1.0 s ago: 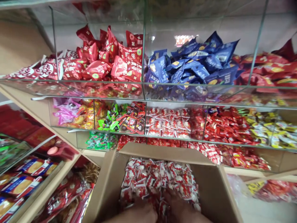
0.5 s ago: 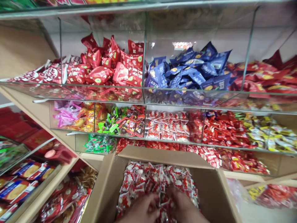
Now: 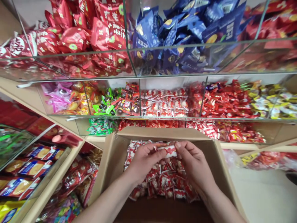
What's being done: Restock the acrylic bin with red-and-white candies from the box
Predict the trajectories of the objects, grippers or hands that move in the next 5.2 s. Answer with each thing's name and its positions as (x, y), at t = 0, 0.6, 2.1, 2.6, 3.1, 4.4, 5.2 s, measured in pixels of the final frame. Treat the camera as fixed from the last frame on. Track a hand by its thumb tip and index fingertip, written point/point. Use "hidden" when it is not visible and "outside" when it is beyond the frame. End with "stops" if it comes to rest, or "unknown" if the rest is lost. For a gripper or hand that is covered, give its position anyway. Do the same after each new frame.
red-and-white wrapped candy: hidden hidden hidden hidden hidden (166, 149) (159, 159)
left hand: (168, 151)/(168, 145) (161, 148)/(153, 127) unknown
right hand: (177, 144)/(176, 151) (174, 149)/(173, 140) (154, 110)/(150, 113) (173, 103)/(171, 105) (183, 183)/(173, 175) (173, 149)/(172, 151) (161, 169)/(163, 157)

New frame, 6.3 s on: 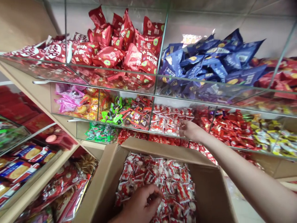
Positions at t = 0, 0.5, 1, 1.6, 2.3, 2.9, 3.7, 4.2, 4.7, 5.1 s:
red-and-white wrapped candy: hidden hidden hidden (177, 178) (168, 174) (189, 124) hidden hidden hidden hidden

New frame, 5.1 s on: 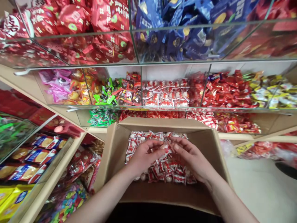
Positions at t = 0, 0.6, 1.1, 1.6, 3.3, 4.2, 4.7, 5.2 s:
red-and-white wrapped candy: (168, 147) (170, 141) (163, 139) (161, 142) hidden hidden hidden hidden
left hand: (166, 150)/(165, 144) (162, 136)/(164, 131) (164, 139)/(165, 132) (158, 138)/(159, 138) unknown
right hand: (173, 146)/(169, 141) (177, 149)/(174, 145) (172, 146)/(171, 151) (169, 150)/(168, 154) (152, 96)/(150, 97) (149, 91)/(149, 92) unknown

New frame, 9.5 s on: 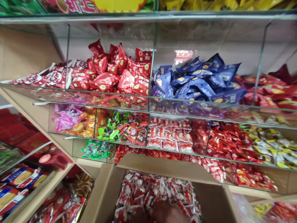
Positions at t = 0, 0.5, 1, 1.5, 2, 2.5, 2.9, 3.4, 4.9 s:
red-and-white wrapped candy: hidden hidden (153, 206) (174, 184) (172, 190) (174, 188) (168, 187) (177, 161) hidden

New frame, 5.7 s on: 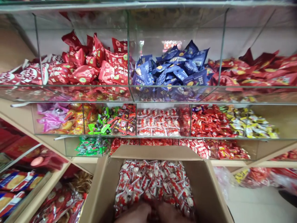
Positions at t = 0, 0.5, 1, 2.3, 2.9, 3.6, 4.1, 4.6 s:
red-and-white wrapped candy: hidden (163, 181) (164, 178) (166, 176) (167, 174) (177, 141) hidden hidden
left hand: outside/(152, 221) (161, 183)/(161, 174) (161, 174)/(163, 168) (161, 173)/(158, 160) (161, 173)/(159, 165) (159, 136)/(160, 135) (157, 123)/(159, 125) (158, 122)/(160, 123)

